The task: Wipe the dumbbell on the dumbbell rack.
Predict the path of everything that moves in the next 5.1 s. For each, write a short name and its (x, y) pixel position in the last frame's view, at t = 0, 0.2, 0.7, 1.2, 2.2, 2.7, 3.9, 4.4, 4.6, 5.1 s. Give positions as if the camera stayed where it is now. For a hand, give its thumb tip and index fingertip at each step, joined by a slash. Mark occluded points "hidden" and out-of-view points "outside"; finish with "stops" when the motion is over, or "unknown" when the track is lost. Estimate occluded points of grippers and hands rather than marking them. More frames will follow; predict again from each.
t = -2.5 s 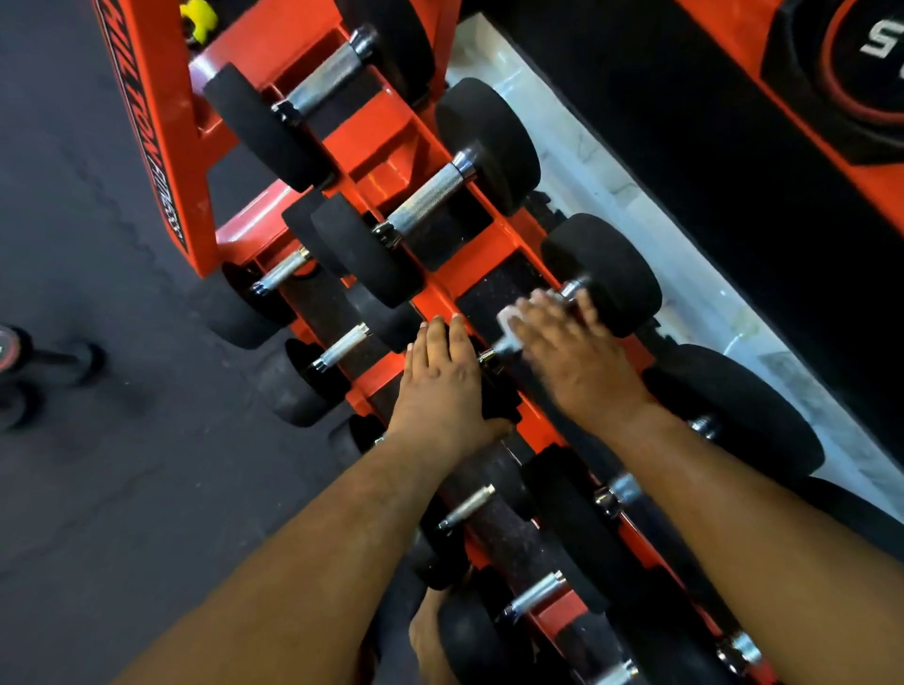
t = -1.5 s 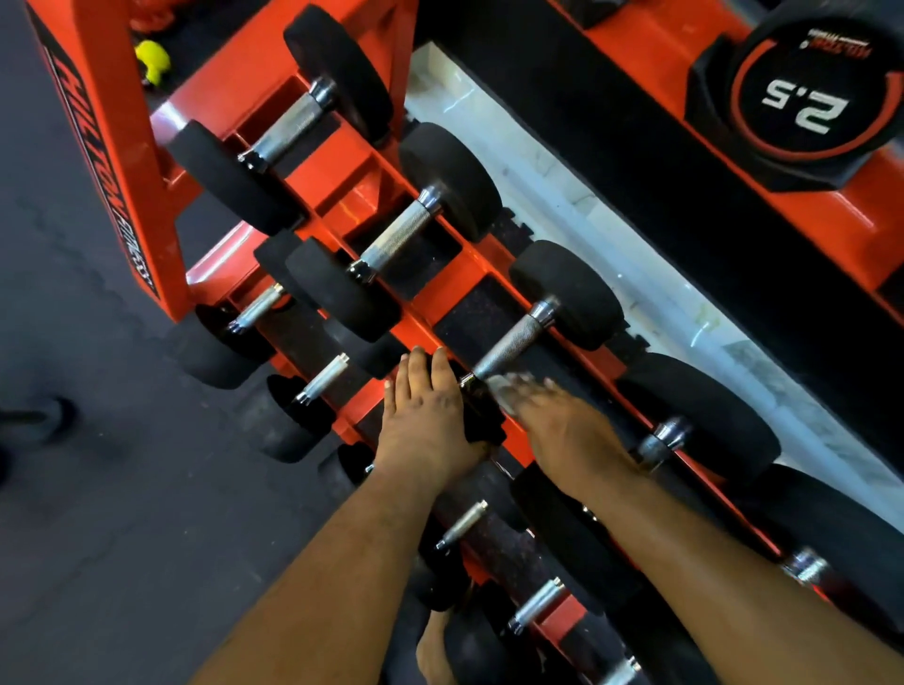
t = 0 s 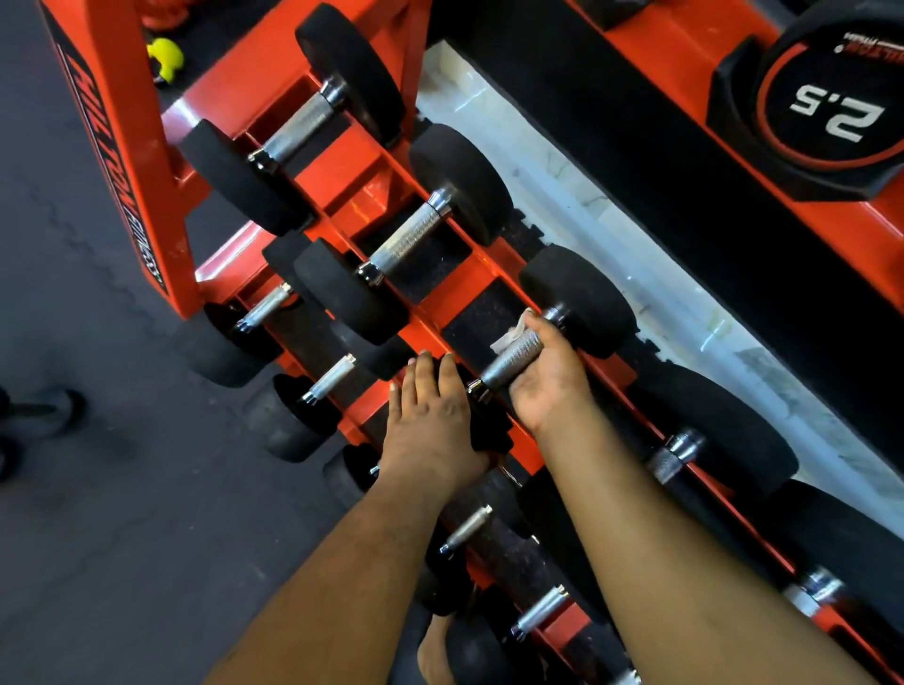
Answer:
white wet wipe: (510, 338) (511, 352) (488, 363) (520, 396) (531, 332) (543, 369) (518, 310) (504, 382) (458, 314) (381, 237)
left hand: (507, 442)/(440, 343) (506, 443)/(440, 344) (498, 446)/(441, 345) (506, 446)/(439, 343) (503, 447)/(440, 341) (505, 449)/(440, 339) (498, 442)/(440, 343) (479, 435)/(433, 331) (413, 349)/(374, 268) (381, 317)/(317, 217)
right hand: (519, 314)/(513, 321) (517, 327)/(508, 332) (486, 353)/(482, 359) (516, 394)/(506, 378) (518, 375)/(492, 340) (544, 361)/(526, 349) (534, 348)/(522, 305) (515, 428)/(479, 396) (482, 336)/(451, 298) (405, 271)/(378, 246)

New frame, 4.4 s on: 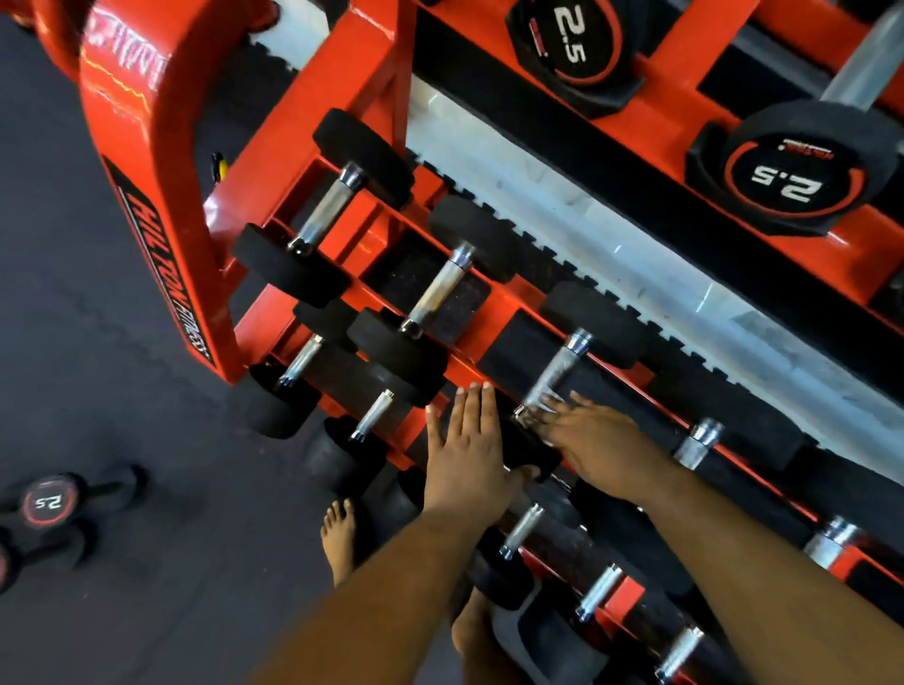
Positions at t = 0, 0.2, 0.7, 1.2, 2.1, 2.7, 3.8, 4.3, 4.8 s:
white wet wipe: (545, 405) (500, 359) (416, 297) (415, 301) (436, 323) (449, 286) (437, 316) (431, 298) (423, 293)
left hand: (537, 458)/(482, 376) (470, 396)/(426, 334) (433, 370)/(362, 292) (425, 368)/(370, 294) stops
right hand: (563, 444)/(525, 421) (524, 374)/(493, 347) (443, 324)/(413, 304) (441, 335)/(415, 313) (457, 369)/(420, 335) (446, 260)/(439, 264) (418, 289)/(419, 299) (427, 262)/(424, 275) (426, 259)/(420, 274)

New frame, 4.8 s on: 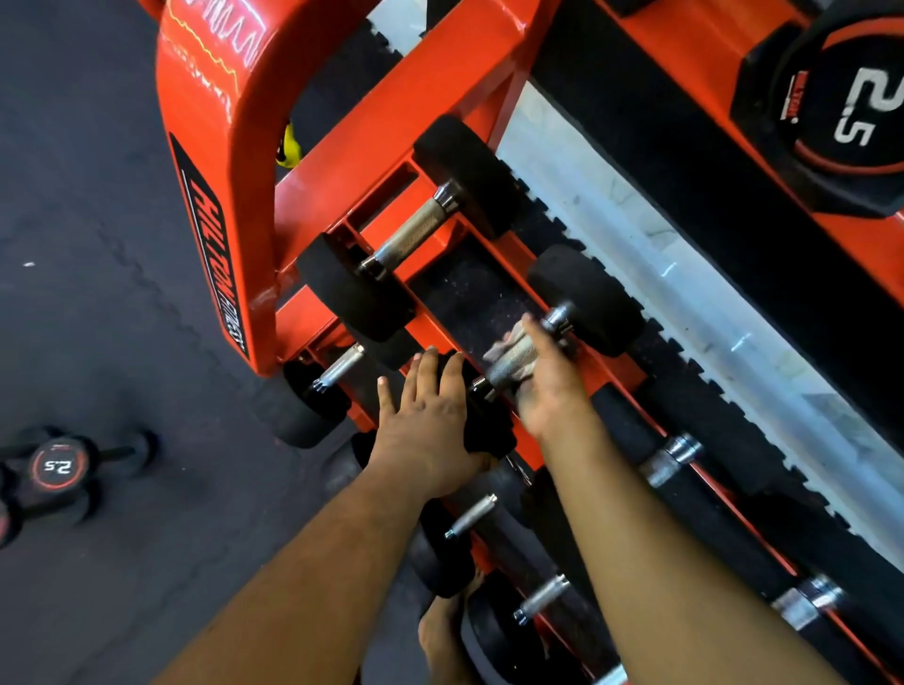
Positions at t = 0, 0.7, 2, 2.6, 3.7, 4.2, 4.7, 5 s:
white wet wipe: (510, 354) (497, 369) (531, 348) (502, 370) (522, 384) (405, 234) (417, 222) (407, 224)
left hand: (499, 452)/(453, 346) (500, 451)/(455, 347) (497, 451)/(454, 344) (496, 454)/(454, 346) (500, 450)/(453, 343) (382, 326)/(329, 227) (384, 321)/(328, 213) (381, 312)/(331, 214)
right hand: (520, 314)/(511, 332) (519, 401)/(495, 360) (523, 314)/(522, 324) (487, 337)/(488, 360) (529, 450)/(493, 413) (432, 266)/(399, 200) (441, 271)/(417, 208) (421, 265)/(402, 208)

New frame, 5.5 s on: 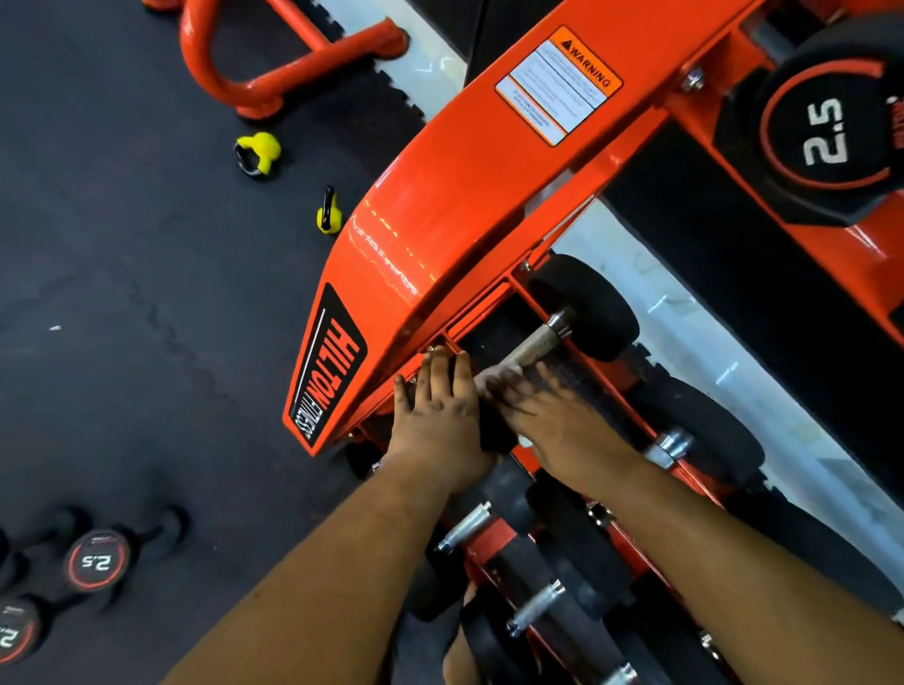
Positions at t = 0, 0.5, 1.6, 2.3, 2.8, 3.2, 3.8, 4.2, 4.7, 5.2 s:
white wet wipe: (504, 379) (533, 338) (522, 347) (521, 341) (494, 361) (507, 390) (516, 354) (508, 352) (538, 379) (555, 380)
right hand: (530, 429)/(487, 389) (535, 324)/(534, 320) (521, 314)/(521, 332) (535, 313)/(512, 342) (486, 344)/(476, 362) (501, 386)/(485, 380) (515, 406)/(497, 357) (501, 397)/(481, 376) (539, 381)/(534, 363) (555, 374)/(563, 365)

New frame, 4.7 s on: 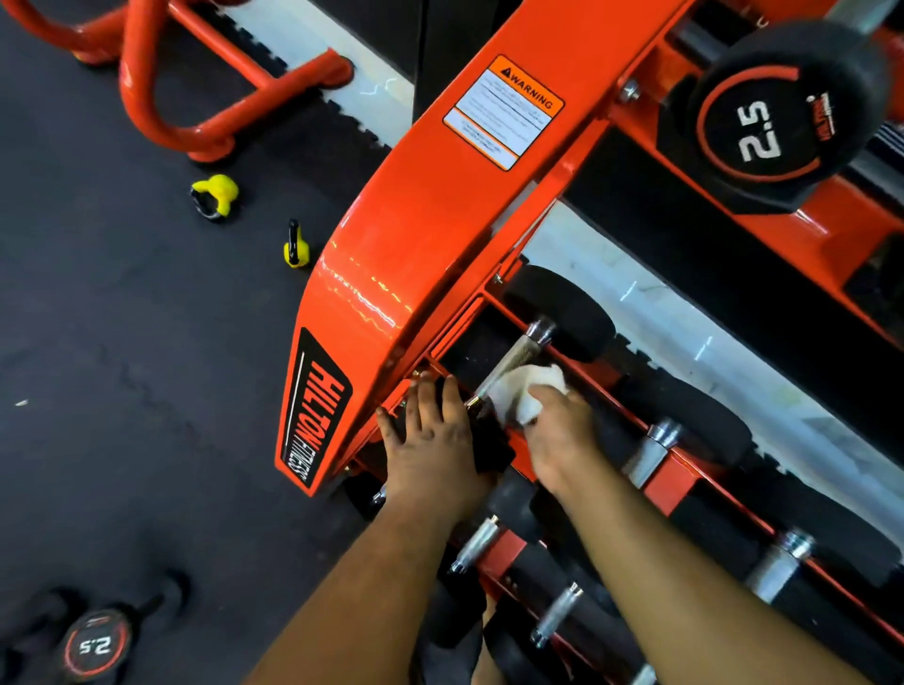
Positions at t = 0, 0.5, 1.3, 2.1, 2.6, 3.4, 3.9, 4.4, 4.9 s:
white wet wipe: (525, 390) (542, 388) (530, 364) (512, 382) (494, 372) (499, 374) (492, 540) (414, 625) (373, 636)
left hand: (503, 461)/(439, 367) (501, 462)/(441, 368) (500, 458)/(441, 367) (499, 457)/(442, 367) (499, 457)/(444, 368) (504, 469)/(442, 369) (488, 553)/(477, 521) (392, 641)/(404, 622) (348, 643)/(354, 622)
right hand: (527, 392)/(520, 374) (542, 382)/(548, 373) (530, 349)/(527, 353) (509, 331)/(500, 349) (492, 350)/(491, 357) (507, 421)/(474, 398) (488, 530)/(483, 514) (418, 579)/(411, 573) (379, 615)/(367, 606)

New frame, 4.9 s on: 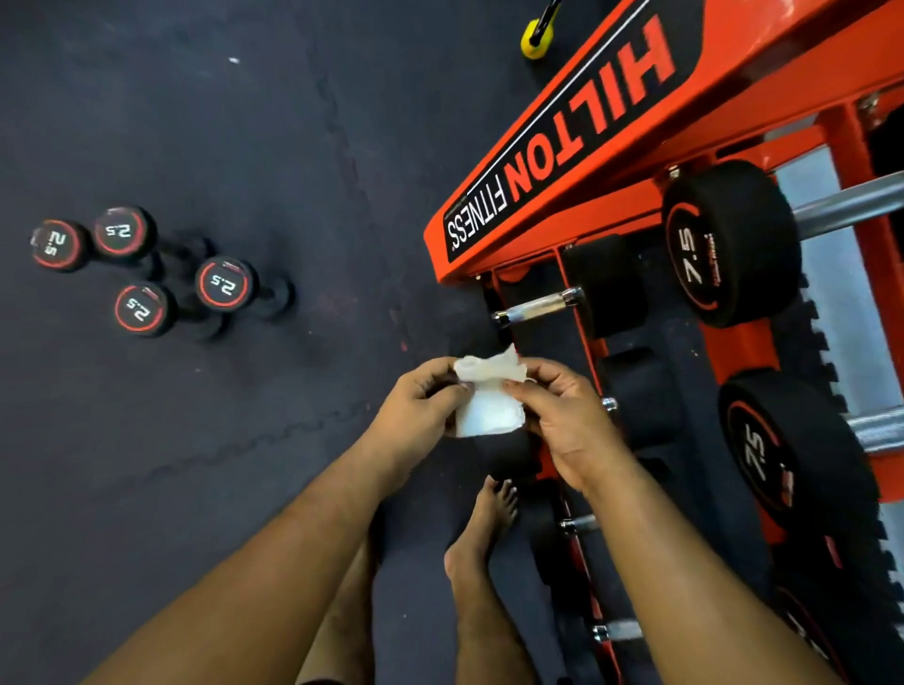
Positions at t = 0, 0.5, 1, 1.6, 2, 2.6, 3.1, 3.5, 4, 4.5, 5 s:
white wet wipe: (490, 394) (483, 403) (499, 391) (488, 376) (515, 317) (499, 315) (513, 311) (525, 307) (511, 310) (541, 299) (550, 330)
left hand: (464, 384)/(483, 369) (474, 400)/(473, 363) (491, 388)/(482, 393) (466, 378)/(460, 381) (490, 362)/(475, 290) (493, 362)/(474, 279) stops
right hand: (503, 383)/(497, 366) (494, 376)/(495, 353) (500, 387)/(496, 363) (499, 378)/(498, 364) (525, 330)/(521, 310) (503, 320)/(503, 301) (516, 332)/(523, 304) (533, 333)/(533, 299) (539, 323)/(512, 296) (554, 328)/(542, 292) (552, 332)/(554, 321)

